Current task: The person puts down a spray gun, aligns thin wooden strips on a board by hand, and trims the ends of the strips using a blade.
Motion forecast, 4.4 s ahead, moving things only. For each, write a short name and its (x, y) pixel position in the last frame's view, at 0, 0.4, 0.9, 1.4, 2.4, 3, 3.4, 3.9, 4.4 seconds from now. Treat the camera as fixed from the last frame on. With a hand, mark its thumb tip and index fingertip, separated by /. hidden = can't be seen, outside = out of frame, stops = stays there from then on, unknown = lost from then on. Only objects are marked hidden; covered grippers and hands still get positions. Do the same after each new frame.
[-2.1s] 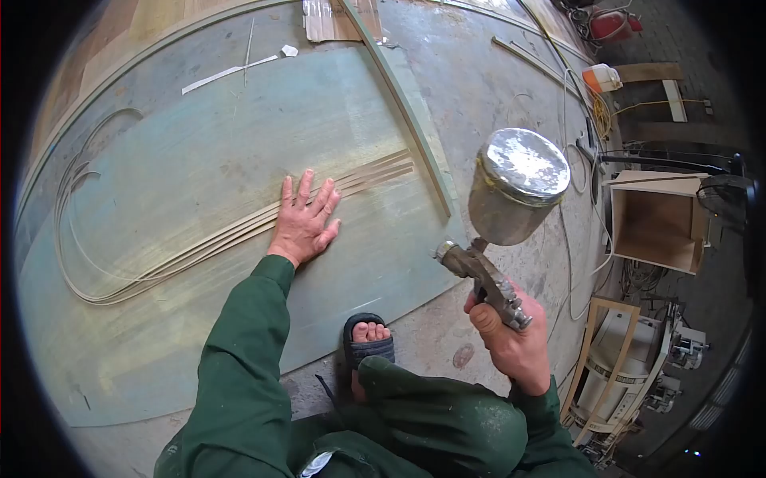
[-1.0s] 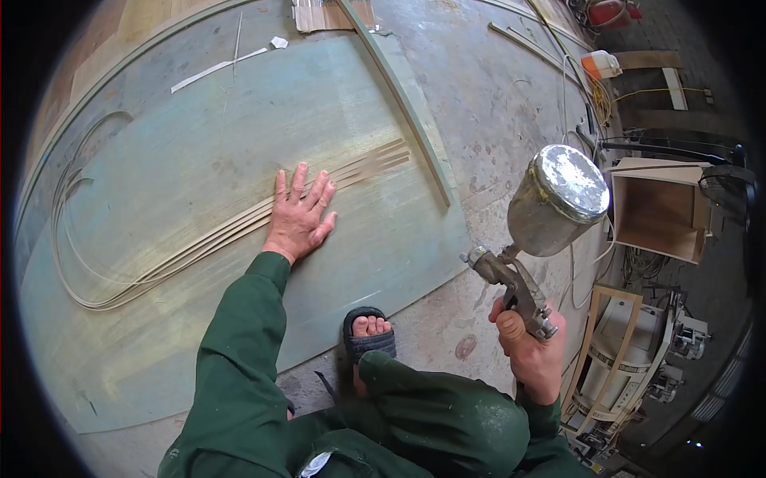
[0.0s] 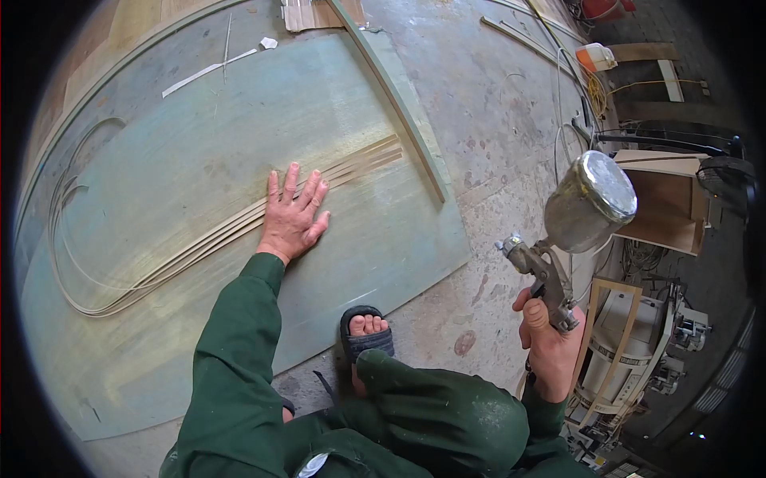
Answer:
metal spray gun with cup: (565, 237) (530, 239) (536, 239) (559, 243) (557, 247) (526, 254) (565, 248) (536, 244) (564, 249)
right hand: (532, 301)/(523, 295) (506, 316)/(498, 305) (510, 316)/(500, 302) (525, 307)/(518, 303) (526, 310)/(518, 306) (498, 327)/(498, 319) (531, 314)/(527, 288) (500, 323)/(500, 313) (523, 316)/(517, 297)

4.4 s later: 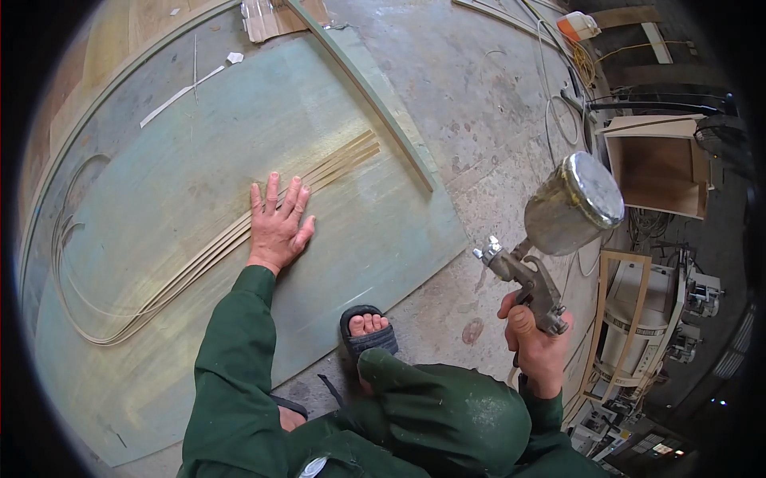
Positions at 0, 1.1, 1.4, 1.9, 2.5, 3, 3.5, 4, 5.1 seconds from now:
metal spray gun with cup: (545, 237) (390, 256) stops
bundle of thin wooden strips: (219, 247) (227, 239) (230, 237) (229, 239) (230, 237) (210, 255) (192, 268) (146, 313) (171, 290)
long gray-green bar: (359, 81) (359, 81) (356, 71) (333, 81) (333, 88) stops
right hand: (513, 309)/(508, 287) (438, 201)/(445, 185) (425, 178)/(430, 166) (411, 193)/(416, 186) (401, 200)/(408, 183) (262, 206)/(278, 175) (268, 219)/(282, 182) (259, 220)/(286, 182) (251, 223)/(283, 184)

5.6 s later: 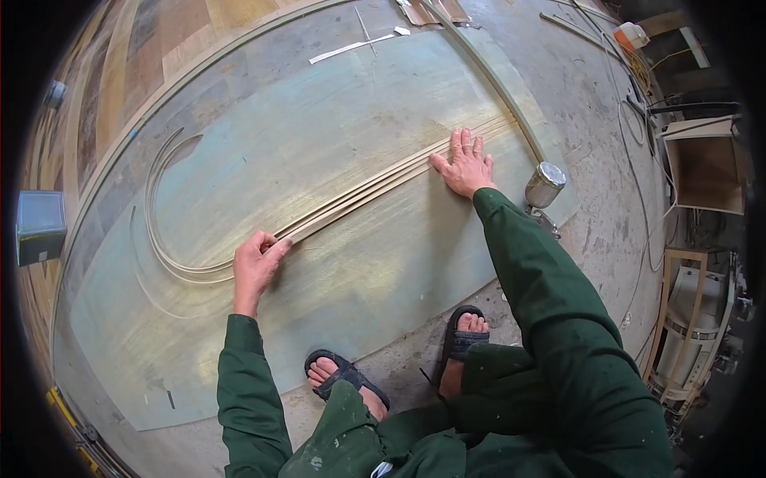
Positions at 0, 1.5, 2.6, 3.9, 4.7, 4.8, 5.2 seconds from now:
bundle of thin wooden strips: (321, 215) (283, 236) (290, 234) (289, 233) (249, 257) (247, 259) (259, 250)
left hand: (285, 243)/(272, 248) (263, 240)/(255, 240) (265, 255)/(263, 254) (264, 251)/(261, 251) (205, 299)/(188, 285) (195, 306)/(179, 293) (248, 281)/(240, 267)
right hand: (431, 156)/(457, 131) (340, 218)/(344, 187) (337, 219)/(341, 189) (339, 217)/(341, 194) (328, 220)/(339, 194) (328, 219)/(336, 194) (324, 217)/(331, 194)

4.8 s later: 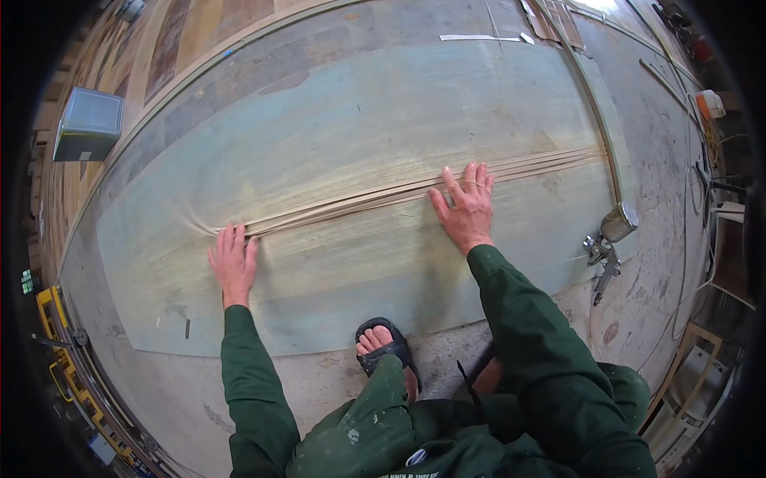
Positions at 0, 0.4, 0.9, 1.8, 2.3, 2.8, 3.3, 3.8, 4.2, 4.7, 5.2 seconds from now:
bundle of thin wooden strips: (335, 207) (355, 201) (365, 199) (365, 200) (364, 201) (363, 202) (350, 204) (328, 211) (324, 213) (320, 213) (354, 205)
left hand: (256, 241)/(241, 223) (333, 229)/(330, 213) (345, 211)/(340, 211) (349, 217)/(339, 225) (347, 218)/(337, 225) (339, 214)/(329, 221) (306, 225)/(294, 217) (301, 233)/(291, 211) (279, 231)/(270, 216) (277, 225)/(270, 221) (330, 220)/(323, 193)
right hand: (432, 192)/(447, 171) (429, 188)/(442, 169) (413, 191)/(434, 170) (409, 192)/(432, 168) (411, 195)/(433, 169) (410, 195)/(432, 169) (410, 193)/(431, 171) (410, 195)/(413, 176) (404, 194)/(406, 175) (373, 209)/(370, 193) (369, 207)/(371, 193)

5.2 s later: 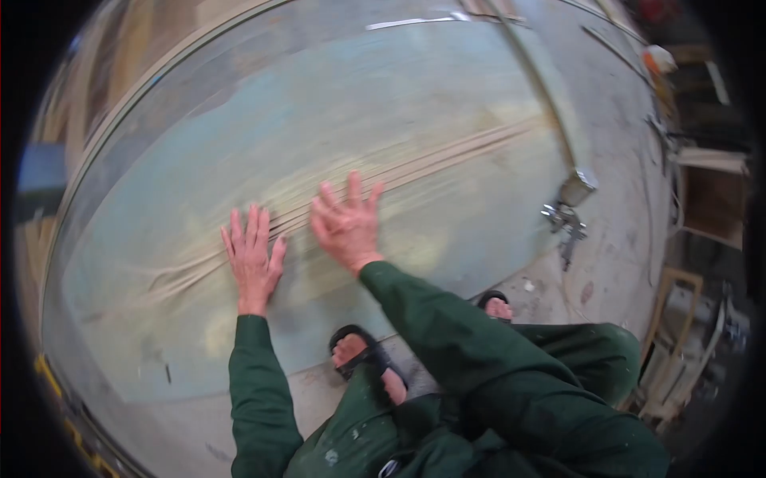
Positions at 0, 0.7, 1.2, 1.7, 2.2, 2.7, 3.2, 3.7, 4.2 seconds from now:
bundle of thin wooden strips: (299, 217) (372, 182) (386, 180) (375, 185) (366, 185) (364, 187) (363, 188) (370, 185) (379, 183)
left hand: (278, 238)/(265, 211) (315, 237)/(314, 208) stops
right hand: (315, 216)/(314, 202) (431, 194)/(434, 151) (447, 187)/(449, 155) (450, 160)/(451, 156) (445, 160)/(448, 155) (447, 160)/(447, 157) (447, 158)/(449, 156) (542, 217)/(552, 204) (565, 229)/(578, 214)

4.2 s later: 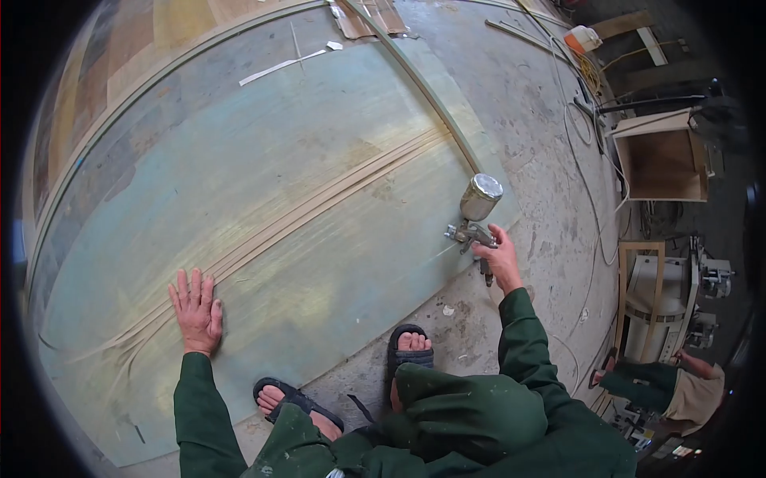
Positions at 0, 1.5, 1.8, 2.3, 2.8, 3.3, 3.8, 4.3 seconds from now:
metal spray gun with cup: (474, 215) (474, 215) (474, 215) (474, 215) (472, 215) (560, 176) (558, 182) (507, 224)
bundle of thin wooden strips: (263, 241) (255, 244) (272, 232) (298, 212) (297, 214) (298, 216) stops
left hand: (213, 302)/(208, 276) (236, 295)/(224, 264) (295, 262)/(286, 224) (303, 258)/(296, 216) stops
right hand: (474, 245)/(491, 224) (308, 239)/(310, 201) (308, 237)/(312, 199) (463, 244)/(495, 218) (473, 246)/(467, 246) (546, 212)/(535, 214) (547, 218)/(538, 232) (502, 285)/(491, 269)

